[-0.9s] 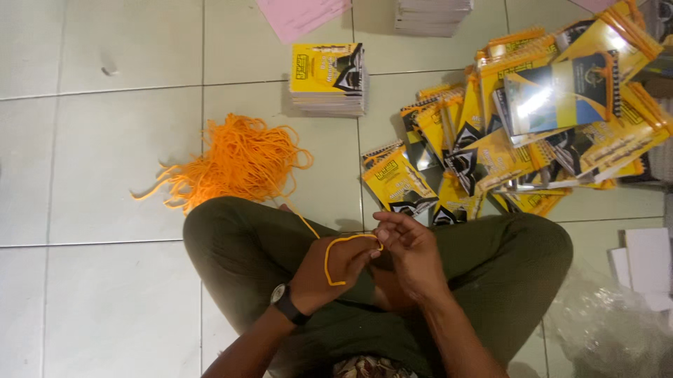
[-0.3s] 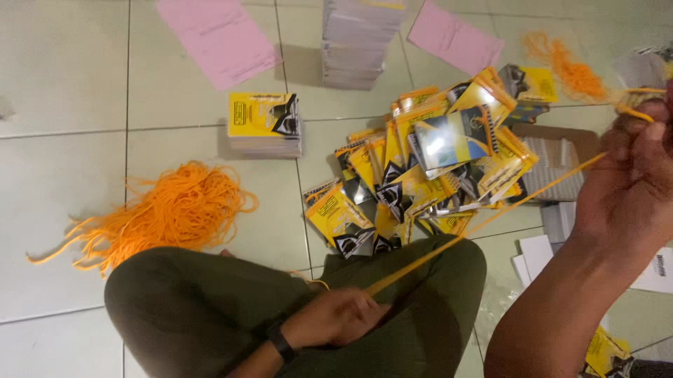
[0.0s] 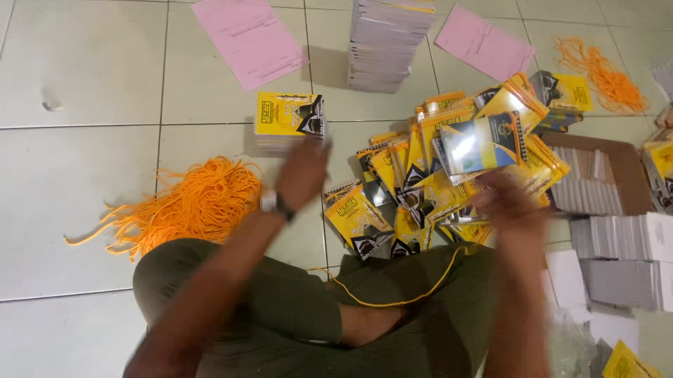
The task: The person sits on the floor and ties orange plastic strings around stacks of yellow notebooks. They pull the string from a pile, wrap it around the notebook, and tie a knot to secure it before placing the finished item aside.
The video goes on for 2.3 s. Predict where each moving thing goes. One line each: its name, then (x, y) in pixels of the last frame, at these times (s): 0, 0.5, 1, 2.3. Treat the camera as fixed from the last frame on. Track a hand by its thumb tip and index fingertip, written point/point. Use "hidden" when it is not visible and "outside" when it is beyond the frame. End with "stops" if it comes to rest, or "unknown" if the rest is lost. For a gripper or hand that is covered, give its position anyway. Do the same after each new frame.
yellow and black notebook: (289, 114) (271, 111) (330, 223) (336, 242)
left hand: (320, 174)/(329, 149) (247, 108)/(231, 112) (316, 195)/(326, 196) (333, 206)/(347, 205)
right hand: (477, 200)/(481, 191) (394, 246)/(391, 249) (412, 203)/(408, 202) (385, 218)/(387, 214)

